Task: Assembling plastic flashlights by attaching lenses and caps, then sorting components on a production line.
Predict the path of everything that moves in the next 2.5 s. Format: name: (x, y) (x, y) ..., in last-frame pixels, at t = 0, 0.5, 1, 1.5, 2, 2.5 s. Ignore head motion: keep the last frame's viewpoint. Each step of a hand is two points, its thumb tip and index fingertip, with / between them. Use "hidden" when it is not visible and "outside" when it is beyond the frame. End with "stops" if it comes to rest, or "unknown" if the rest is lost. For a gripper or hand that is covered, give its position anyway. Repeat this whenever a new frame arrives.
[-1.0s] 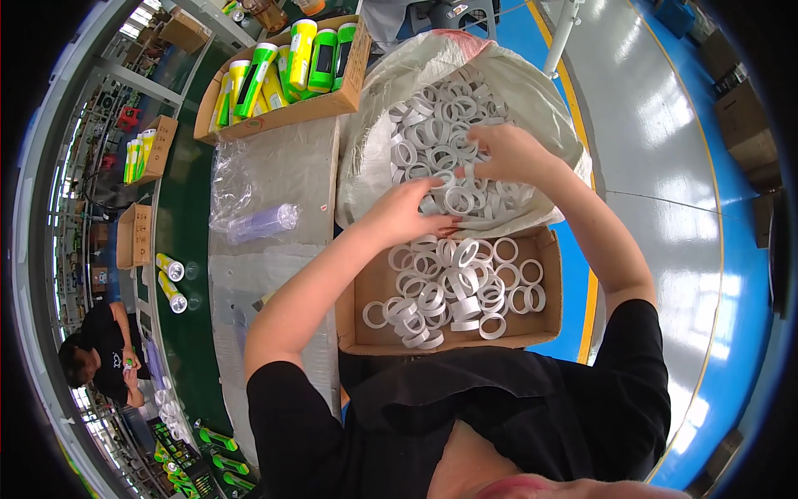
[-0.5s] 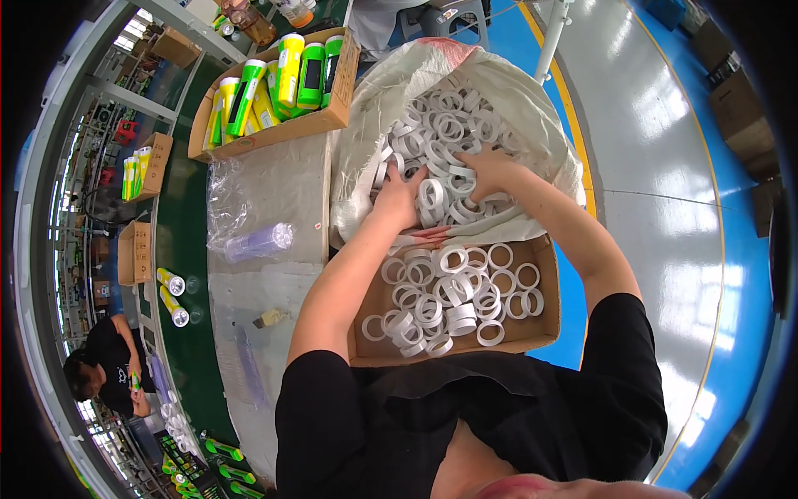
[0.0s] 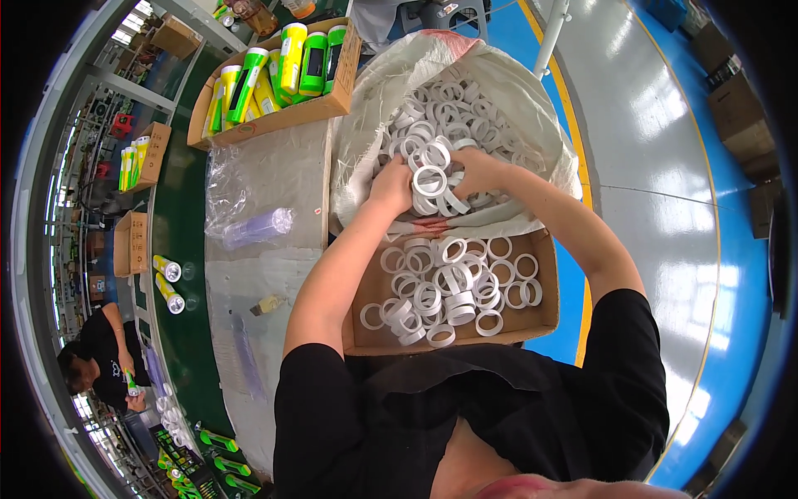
bunch of white plastic rings: (431, 177) (426, 262) hidden hidden hidden hidden
bunch of white plastic rings: hidden hidden hidden (436, 163) (437, 170) (440, 234)
left hand: (420, 179)/(423, 165) (403, 280)/(413, 255) (430, 212)/(423, 169) (411, 176)/(423, 136) (418, 172)/(426, 149) (418, 266)/(437, 231)
right hand: (456, 194)/(440, 160) (481, 291)/(448, 259) (473, 196)/(478, 192) (458, 179)/(435, 139) (453, 186)/(433, 148) (469, 260)/(438, 232)

